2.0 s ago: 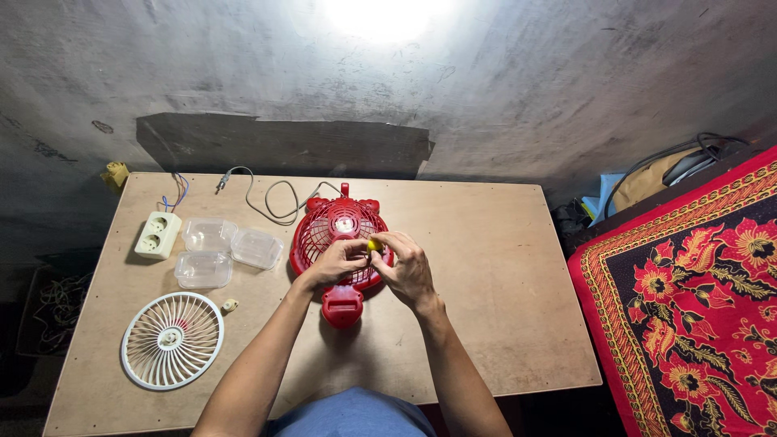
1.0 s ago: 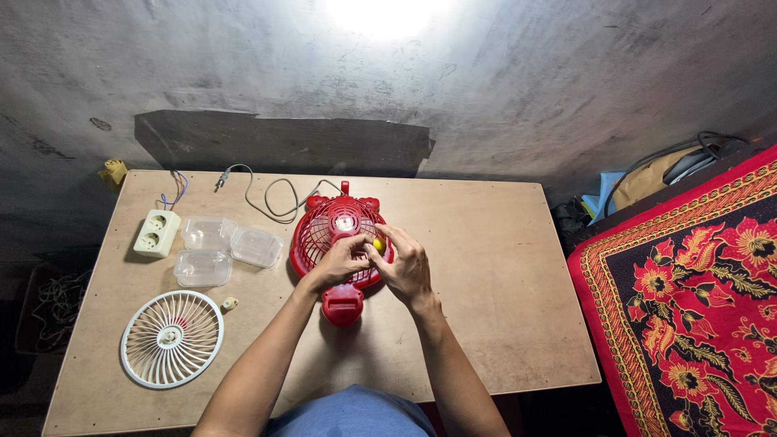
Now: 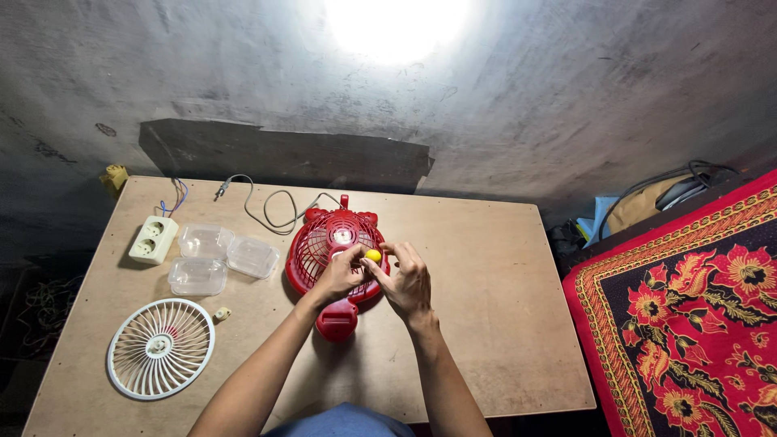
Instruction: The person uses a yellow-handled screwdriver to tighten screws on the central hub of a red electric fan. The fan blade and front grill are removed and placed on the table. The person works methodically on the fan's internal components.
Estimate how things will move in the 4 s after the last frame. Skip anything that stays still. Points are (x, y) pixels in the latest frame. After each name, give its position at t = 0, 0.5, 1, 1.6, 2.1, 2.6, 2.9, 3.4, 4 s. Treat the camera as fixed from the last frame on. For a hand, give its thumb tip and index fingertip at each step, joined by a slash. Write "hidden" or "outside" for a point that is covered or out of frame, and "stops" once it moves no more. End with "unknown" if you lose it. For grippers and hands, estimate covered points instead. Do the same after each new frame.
left hand: (367, 271)/(369, 258) (370, 282)/(381, 254) (367, 275)/(373, 262) (372, 279)/(386, 264) (374, 277)/(377, 258) (374, 279)/(381, 269) (372, 276)/(375, 260) (369, 278)/(381, 270) (378, 279)/(376, 256)

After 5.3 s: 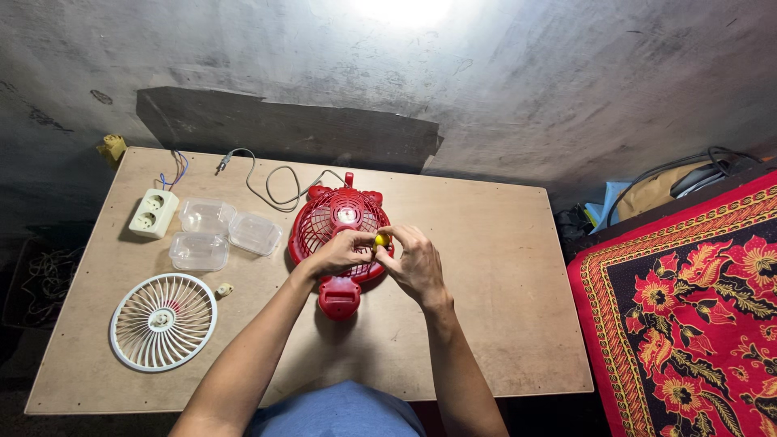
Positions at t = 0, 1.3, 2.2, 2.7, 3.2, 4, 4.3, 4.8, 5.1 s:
left hand: (370, 257)/(384, 247) (380, 258)/(378, 235) (382, 257)/(378, 235) (375, 253)/(383, 240) (377, 260)/(381, 226) (376, 257)/(376, 239) (374, 260)/(385, 232) (379, 257)/(377, 240) (381, 261)/(387, 223)
right hand: (379, 248)/(381, 232) (373, 240)/(384, 232) (377, 238)/(387, 227) (378, 242)/(379, 219) (378, 240)/(382, 227) (373, 239)/(385, 226) (381, 242)/(386, 206) (372, 240)/(388, 226) (383, 239)/(385, 217)

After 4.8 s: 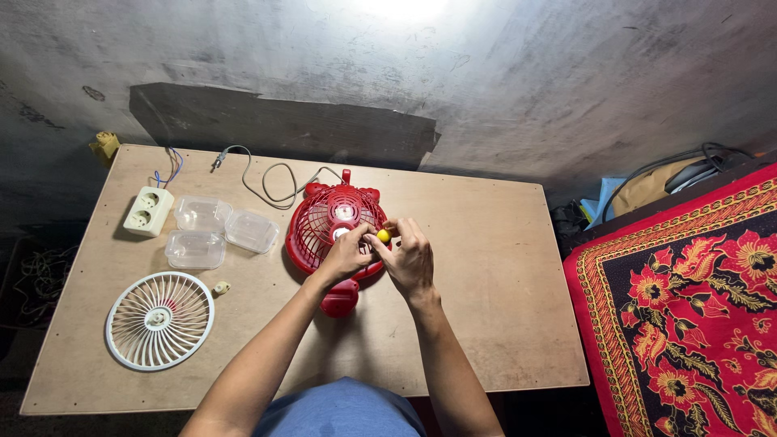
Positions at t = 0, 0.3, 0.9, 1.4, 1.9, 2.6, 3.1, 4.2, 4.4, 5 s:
yellow-handled screwdriver: (381, 238) (385, 235) (382, 235) (380, 237) (382, 237) (397, 233) (428, 216) (408, 225) (405, 224) (398, 228)
left hand: (376, 254)/(374, 237) (378, 258)/(384, 220) (375, 247)/(373, 234) (374, 256)/(385, 233) (374, 251)/(373, 239) (356, 269)/(362, 229) (362, 259)/(363, 227) (400, 240)/(403, 235) (399, 239)/(399, 235) (395, 244)/(394, 232)
right hand: (369, 237)/(385, 223) (381, 236)/(382, 214) (372, 240)/(392, 226) (383, 243)/(385, 219) (371, 242)/(392, 227) (390, 239)/(402, 212) (429, 216)/(445, 195) (407, 224)/(417, 212) (396, 214)/(417, 215) (411, 221)/(405, 219)

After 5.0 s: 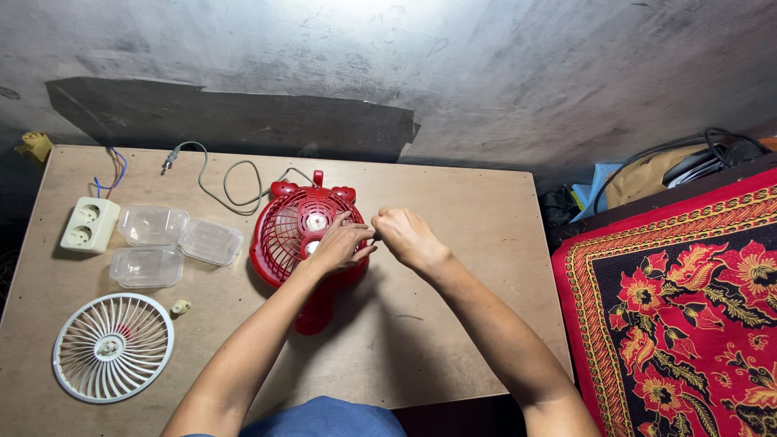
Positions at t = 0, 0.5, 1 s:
left hand: (374, 248)/(372, 235) (377, 241)/(373, 235) (378, 243)/(386, 224)
right hand: (388, 230)/(381, 228) (373, 220)/(395, 219) (383, 231)/(381, 207)

